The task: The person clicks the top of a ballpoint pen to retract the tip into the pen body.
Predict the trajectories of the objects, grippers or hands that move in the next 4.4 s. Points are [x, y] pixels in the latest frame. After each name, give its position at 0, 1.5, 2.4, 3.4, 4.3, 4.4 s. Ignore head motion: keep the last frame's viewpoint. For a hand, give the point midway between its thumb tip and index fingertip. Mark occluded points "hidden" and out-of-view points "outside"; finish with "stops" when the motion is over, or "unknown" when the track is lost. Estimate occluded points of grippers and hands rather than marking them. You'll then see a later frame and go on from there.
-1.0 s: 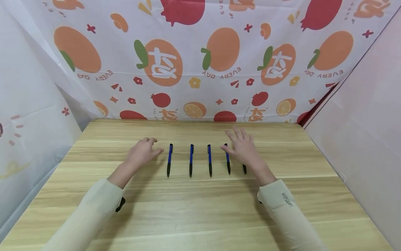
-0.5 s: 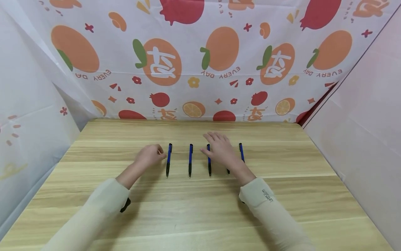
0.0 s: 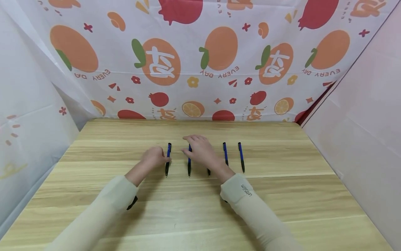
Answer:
blue and black ballpoint pen: [168, 159] [168, 158] [172, 153] [177, 153] stops
left hand: [155, 163] [157, 161] [161, 156] [166, 156] stops

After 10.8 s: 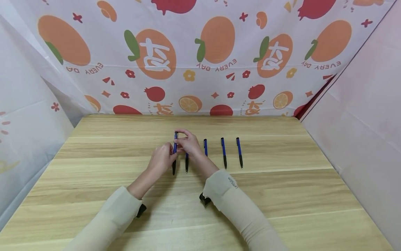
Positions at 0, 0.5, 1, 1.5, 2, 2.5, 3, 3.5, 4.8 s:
blue and black ballpoint pen: [175, 152] [173, 152] [167, 151] [164, 152] stops
left hand: [164, 154] [162, 155] [156, 153] [152, 154] [151, 156] [151, 156] [155, 153] [173, 157] [175, 156]
right hand: [164, 136] [165, 135] [167, 137] [169, 137] [171, 138] [173, 137] [174, 137] [178, 137] [180, 137]

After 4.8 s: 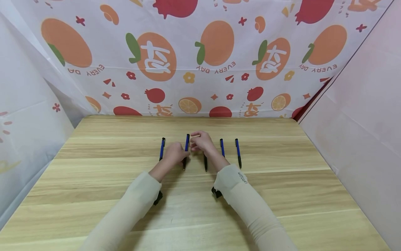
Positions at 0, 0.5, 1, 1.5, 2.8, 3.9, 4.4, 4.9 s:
left hand: [175, 157] [173, 153] [173, 153] [174, 147] stops
right hand: [180, 138] [179, 136] [178, 136] [177, 136] [176, 135] [178, 129] stops

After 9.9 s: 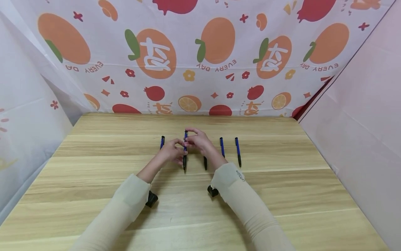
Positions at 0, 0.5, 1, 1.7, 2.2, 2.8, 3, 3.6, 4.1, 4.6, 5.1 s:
left hand: [175, 150] [174, 151] [172, 152] [171, 150] [187, 149] [194, 156] [195, 155] [194, 155] [195, 153] [192, 148] [192, 147]
right hand: [175, 134] [180, 133] [185, 134] [190, 132] [196, 133] stops

